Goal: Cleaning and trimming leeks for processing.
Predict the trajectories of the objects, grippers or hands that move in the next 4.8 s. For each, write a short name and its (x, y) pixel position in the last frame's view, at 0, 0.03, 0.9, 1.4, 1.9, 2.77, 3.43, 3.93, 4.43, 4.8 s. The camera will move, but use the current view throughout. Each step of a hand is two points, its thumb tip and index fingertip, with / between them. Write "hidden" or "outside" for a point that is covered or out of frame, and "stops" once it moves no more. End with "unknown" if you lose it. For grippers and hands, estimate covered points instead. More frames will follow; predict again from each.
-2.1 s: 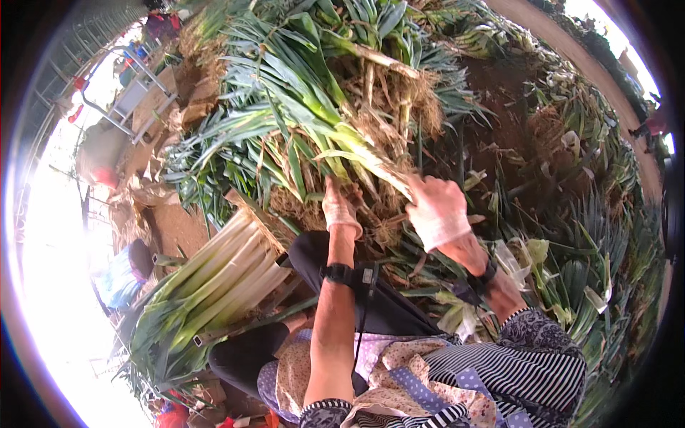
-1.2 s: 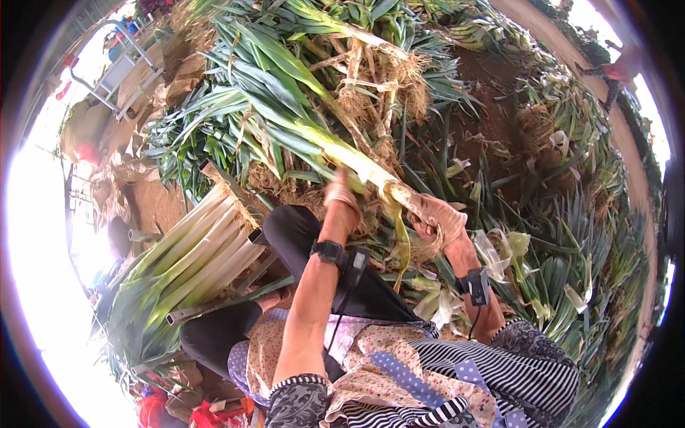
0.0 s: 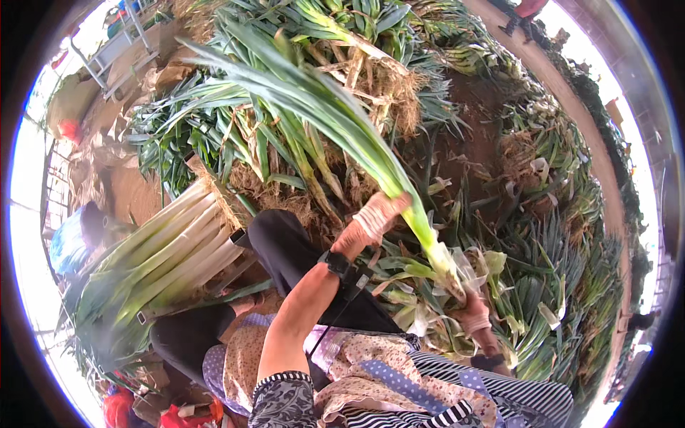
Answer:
large leek with roots: (380, 166) (385, 171) (330, 165) (331, 165) (280, 173) (299, 176) (300, 178) (292, 178) (309, 180) (320, 192)
green outer leek leaf: hidden hidden hidden (409, 139) (479, 285) hidden hidden hidden hidden hidden
left hand: (409, 198)/(410, 196) (418, 210)/(417, 204) (321, 138)/(305, 129) (328, 142)/(313, 128) (230, 162)/(273, 139) (246, 146)/(278, 141) (245, 151)/(300, 130) (236, 145)/(272, 130) (253, 157)/(298, 123) (253, 144)/(299, 129)
right hand: (452, 312)/(463, 289) (449, 313)/(459, 292) (437, 177)/(429, 182) (391, 182)/(388, 180) (495, 316)/(503, 319) (410, 291)/(411, 284) (382, 273)/(384, 241) (437, 281)/(438, 276) (394, 233)/(388, 219) (406, 271)/(411, 280)

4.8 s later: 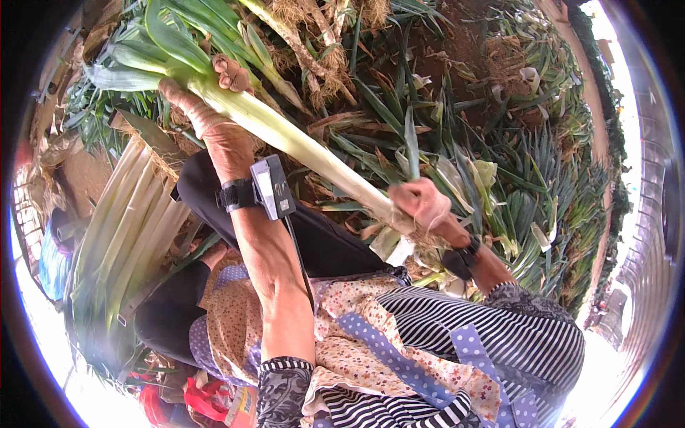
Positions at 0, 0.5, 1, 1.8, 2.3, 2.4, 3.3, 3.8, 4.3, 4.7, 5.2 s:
large leek with roots: (252, 116) (265, 128) (242, 110) (162, 208) (147, 272) (136, 293) (154, 288) (165, 289) (154, 245) (160, 289) (174, 302)
left hand: (154, 85)/(211, 44) (185, 84)/(235, 69) (159, 95)/(209, 69) (85, 308)/(66, 182) (94, 361)/(70, 291) (100, 374)/(75, 317) (110, 380)/(97, 325) (109, 384)/(103, 376) (90, 317)/(86, 215) (112, 366)/(76, 267) (122, 365)/(88, 281)
right hand: (382, 194)/(389, 201) (439, 237)/(436, 243) (500, 253)/(502, 248) (335, 80)/(350, 59) (333, 179)/(334, 166) (357, 161)/(361, 157) (417, 172)/(424, 168) (333, 229)/(335, 184) (291, 226)/(319, 149) (314, 124)/(313, 93) (320, 162)/(318, 148)

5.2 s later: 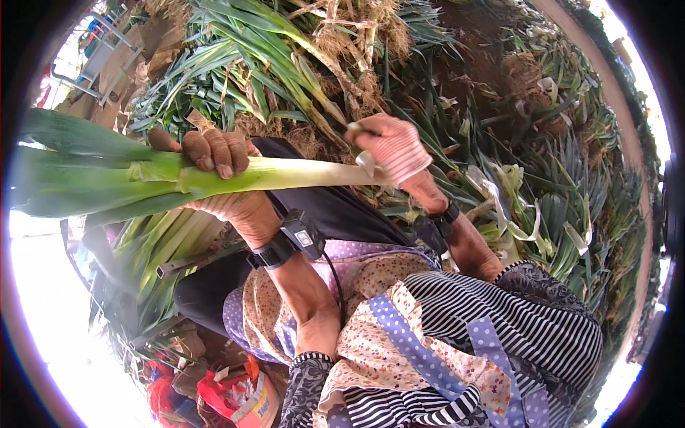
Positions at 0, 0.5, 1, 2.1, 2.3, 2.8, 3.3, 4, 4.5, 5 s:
large leek with roots: (236, 174) (237, 186) (217, 208) (271, 150) (278, 134) (283, 129) (280, 125) (282, 125) (274, 122) (261, 122)
left hand: (168, 205)/(178, 147) (167, 189)/(171, 158) (138, 199)/(155, 191) (202, 126)/(232, 115) (209, 109)/(237, 106) (212, 110)/(236, 104) (216, 104)/(240, 103) (224, 98)/(244, 104) (209, 110)/(231, 109) (207, 130)/(240, 99)
right hand: (356, 139)/(355, 130) (441, 154)/(447, 156) (490, 198)/(499, 191) (462, 170)/(468, 166) (432, 197)/(436, 162) (413, 193)/(414, 153) (417, 193)/(419, 157) (421, 183)/(415, 175) (480, 207)/(478, 194) (404, 178)/(403, 150)

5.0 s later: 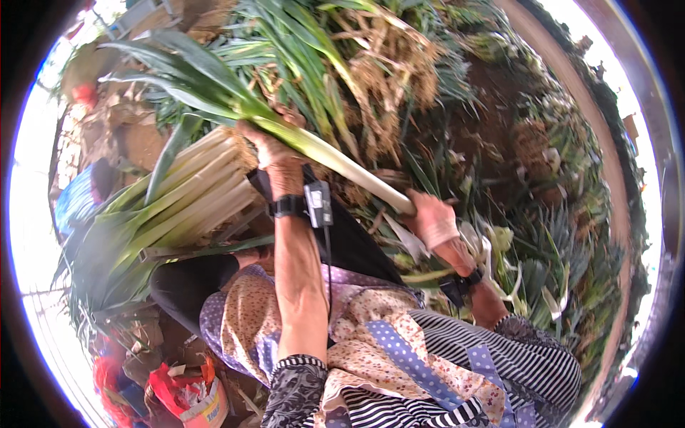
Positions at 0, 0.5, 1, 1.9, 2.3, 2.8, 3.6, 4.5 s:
large leek with roots: (287, 133) (307, 113) (336, 93) (302, 128) (272, 152) (264, 161) (278, 163) (281, 144)
left hand: (232, 124)/(273, 103) (275, 111)/(300, 91) (318, 93)/(328, 85) (244, 106)/(287, 74) (210, 138)/(244, 100) (209, 145)/(238, 110) (224, 138)/(244, 112) (247, 114)/(267, 125)
right hand: (406, 220)/(411, 194) (438, 214)/(443, 184) (380, 196)/(393, 183) (404, 208)/(406, 191) (332, 197)/(340, 139) (356, 222)/(351, 186) (392, 256)/(377, 225) (349, 191)/(352, 150)

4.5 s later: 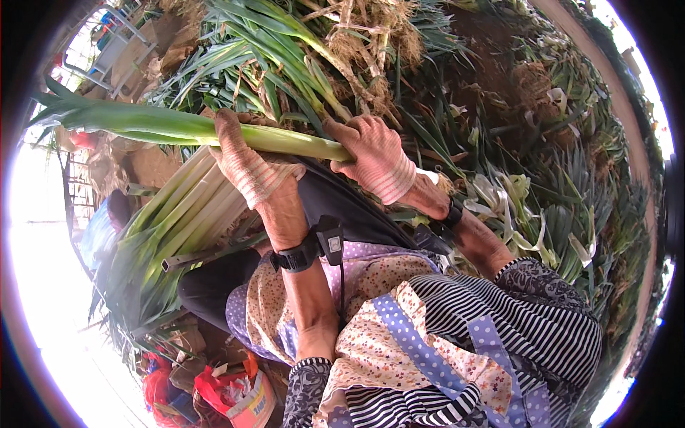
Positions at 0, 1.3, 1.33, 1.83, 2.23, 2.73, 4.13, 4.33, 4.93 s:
large leek with roots: (257, 137) (239, 187) (239, 188) (223, 197) (220, 195) (206, 200) (224, 203) (221, 205) (225, 201)
left hand: (214, 120)/(239, 123) (150, 235)/(168, 160) (147, 236)/(167, 167) (137, 232)/(154, 169) (136, 208)/(164, 181) (139, 202)/(163, 188) (154, 211)/(170, 204) (154, 218)/(168, 202) (156, 212)/(172, 202)
right hand: (340, 165)/(330, 125) (393, 163)/(384, 153) (380, 162)/(371, 152) (438, 191)/(440, 182) (402, 183)/(405, 145) (349, 199)/(331, 169) (376, 187)/(358, 150) (375, 193)/(352, 165) (380, 184)/(363, 161)

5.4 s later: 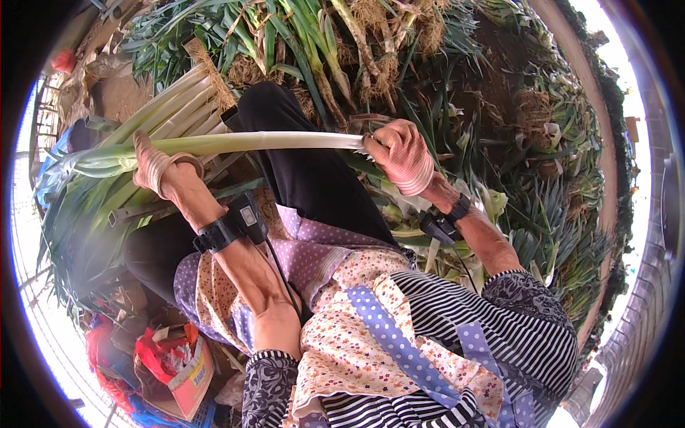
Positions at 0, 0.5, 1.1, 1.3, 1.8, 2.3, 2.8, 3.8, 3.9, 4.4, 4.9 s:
large leek with roots: (193, 144) (201, 147) (194, 136) (176, 136) (246, 50) (83, 126) (130, 169) (139, 168) (139, 168) hidden hidden
left hand: (135, 130)/(141, 139) (141, 135)/(145, 148) (116, 145)/(138, 121) (97, 177)/(130, 105) (142, 84)/(184, 43) (32, 162)/(45, 142) (83, 193)/(92, 194) (105, 176)/(93, 170) (105, 187)/(95, 180) (132, 89)/(134, 87) (343, 61)/(347, 72)
right hand: (378, 150)/(369, 141) (391, 171)/(392, 165) (373, 160)/(379, 119) (412, 165)/(414, 155) (407, 134)/(416, 108) (212, 71)/(209, 47) (197, 112)/(194, 100) (217, 101)/(211, 94) (193, 104)/(192, 95) (387, 125)/(389, 120) (335, 97)/(340, 92)

